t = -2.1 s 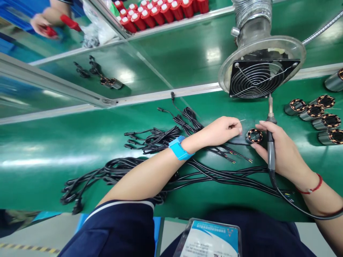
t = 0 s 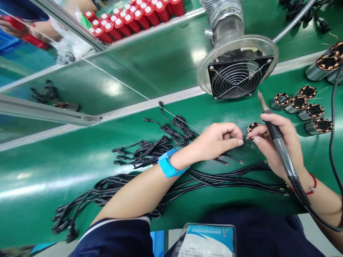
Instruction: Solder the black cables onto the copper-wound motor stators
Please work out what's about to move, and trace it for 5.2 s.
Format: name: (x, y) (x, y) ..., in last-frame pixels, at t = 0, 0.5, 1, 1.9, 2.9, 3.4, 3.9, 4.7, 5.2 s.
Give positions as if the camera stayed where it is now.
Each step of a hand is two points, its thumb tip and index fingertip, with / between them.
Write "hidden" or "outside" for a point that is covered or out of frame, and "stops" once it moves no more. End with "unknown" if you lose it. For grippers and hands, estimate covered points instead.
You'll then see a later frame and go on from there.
soldering iron: (279, 143) (279, 141) (277, 140) (286, 136) (275, 146) (272, 142) (261, 142) (265, 142) (267, 139)
copper-wound motor stator: (254, 130) (253, 130) (253, 131) (247, 130) (247, 130) (246, 130) (249, 133) stops
bundled black cable: (183, 127) (183, 127) (182, 127) (175, 128) stops
thin silver solder wire: (147, 99) (145, 104) (145, 98) (138, 106) (144, 109) (144, 107) (144, 104) (153, 96) (149, 101)
left hand: (244, 142)/(240, 143) (245, 138)/(243, 143) (249, 141)/(244, 156) (232, 133)/(233, 138) (230, 132)/(231, 137) (230, 131)/(232, 136) (232, 133)/(234, 133) (237, 137)/(238, 142) (234, 136)/(235, 141)
right hand: (253, 138)/(260, 118) (252, 139)/(259, 119) (250, 142)/(258, 122) (265, 138)/(268, 119) (262, 144)/(260, 138) (253, 139)/(252, 119) (247, 136)/(242, 120) (244, 139)/(247, 118) (247, 137)/(244, 118)

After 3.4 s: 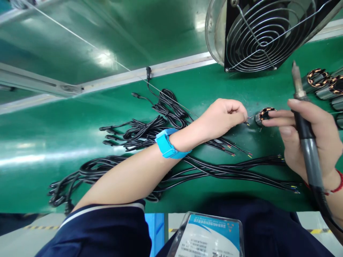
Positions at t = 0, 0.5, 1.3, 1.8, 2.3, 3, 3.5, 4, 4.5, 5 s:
soldering iron: (307, 136) (284, 133) (293, 135) (294, 131) (277, 130) (320, 149) (304, 141) (292, 134) (282, 129) (292, 128)
thin silver solder wire: (126, 69) (126, 64) (138, 49) (133, 59) (133, 68) (134, 73) (137, 76) (135, 73) (134, 71) (134, 68)
left hand: (243, 117)/(245, 123) (244, 119)/(248, 119) (252, 125)/(253, 132) (246, 123)/(248, 130) (244, 122)/(247, 126) (243, 123)/(245, 127) (243, 123)/(245, 126) (243, 122)/(246, 125) stops
right hand: (274, 129)/(283, 101) (263, 125)/(265, 103) (261, 129)/(275, 99) (263, 126)/(268, 100) (258, 122)/(259, 99) (300, 145)/(291, 144) unknown

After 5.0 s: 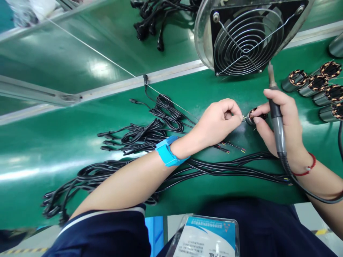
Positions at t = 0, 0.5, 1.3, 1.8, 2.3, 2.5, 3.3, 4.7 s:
soldering iron: (277, 121) (275, 120) (301, 131) (296, 129) (291, 127) (284, 129) (299, 137) (295, 121)
thin silver solder wire: (131, 75) (132, 75) (134, 77) (138, 79) stops
right hand: (254, 119)/(261, 93) (251, 122)/(258, 95) (286, 130)/(284, 117) unknown

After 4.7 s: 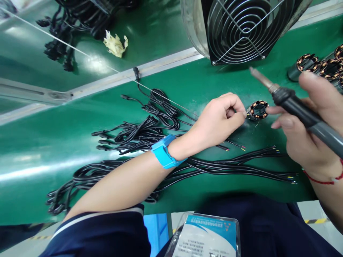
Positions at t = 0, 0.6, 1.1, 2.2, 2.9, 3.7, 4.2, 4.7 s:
soldering iron: (305, 116) (278, 119) (275, 123) (284, 124) (312, 113) (307, 135) (305, 124) (276, 120)
thin silver solder wire: (117, 71) (116, 68) (110, 62) (123, 55) (119, 66) (124, 70) (119, 67) (118, 65)
left hand: (239, 116)/(242, 120) (240, 113)/(242, 119) (241, 108)/(243, 113) (237, 116)/(241, 121) (239, 117)/(240, 122) (239, 115)/(238, 121) stops
right hand: (274, 119)/(304, 73) (254, 115)/(253, 89) (252, 117)/(253, 92) (256, 120)/(252, 99) (284, 122)/(296, 88) (295, 135)/(289, 126) (269, 119)/(293, 76) (252, 119)/(255, 90)

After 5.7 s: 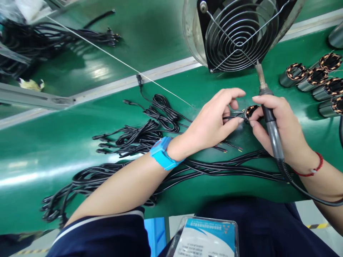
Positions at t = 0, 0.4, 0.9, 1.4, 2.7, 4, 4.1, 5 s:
soldering iron: (271, 125) (271, 125) (266, 126) (265, 120) (268, 123) (265, 123) (266, 121) (321, 109)
copper-wound motor stator: (251, 114) (250, 114) (249, 115) (250, 114) (250, 113) (251, 115) (251, 115) (220, 84)
bundled black cable: (166, 111) (165, 110) (165, 107) (164, 107) (166, 108) (156, 111) (158, 109) (161, 109)
thin silver solder wire: (131, 69) (108, 78) (112, 77) (115, 78) (116, 81) (104, 65) (107, 63) (86, 45)
left hand: (237, 119)/(246, 100) (244, 121)/(238, 130) (242, 122)/(236, 124) (242, 120)/(236, 124) (241, 118)/(237, 121) (245, 110)/(242, 114) (241, 107)/(238, 116) (198, 98)/(200, 98)
right hand: (253, 121)/(249, 101) (251, 123)/(248, 100) (250, 123)/(242, 102) (247, 122)/(244, 98) (250, 121)/(247, 100) (246, 121)/(247, 96) (247, 118)/(247, 98) (289, 100)/(301, 69)

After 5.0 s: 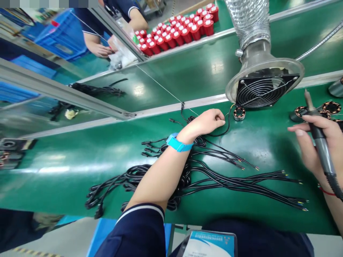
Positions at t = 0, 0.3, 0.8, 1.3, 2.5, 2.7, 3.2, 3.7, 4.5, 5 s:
soldering iron: (320, 141) (330, 131) (311, 140) (281, 147) (278, 150) (276, 151) (282, 152) (277, 154) (279, 153) (290, 148)
copper-wound motor stator: (299, 114) (300, 114) (279, 142) (266, 145) (264, 146) (262, 147) (262, 145) (262, 147) (264, 146) (267, 143)
thin silver solder wire: (166, 91) (166, 84) (175, 97) (175, 98) (175, 101) (174, 102) (176, 98) (174, 103) (173, 103) (177, 97)
left hand: (222, 123)/(223, 122) (223, 107)/(220, 116) (249, 134)/(245, 139) (252, 144)/(255, 142) (248, 146)/(248, 150) (256, 145)/(256, 148) (250, 139)/(250, 143) (252, 134)/(250, 136) (254, 134)/(252, 140) (247, 166)/(248, 161)
right hand: (295, 132)/(301, 113) (309, 124)/(318, 102) (288, 135)/(291, 124) (264, 152)/(266, 130) (263, 153)/(263, 132) (261, 154)/(261, 134) (264, 154)/(266, 132) (264, 154)/(260, 134) (263, 154)/(260, 133) (272, 152)/(275, 124)

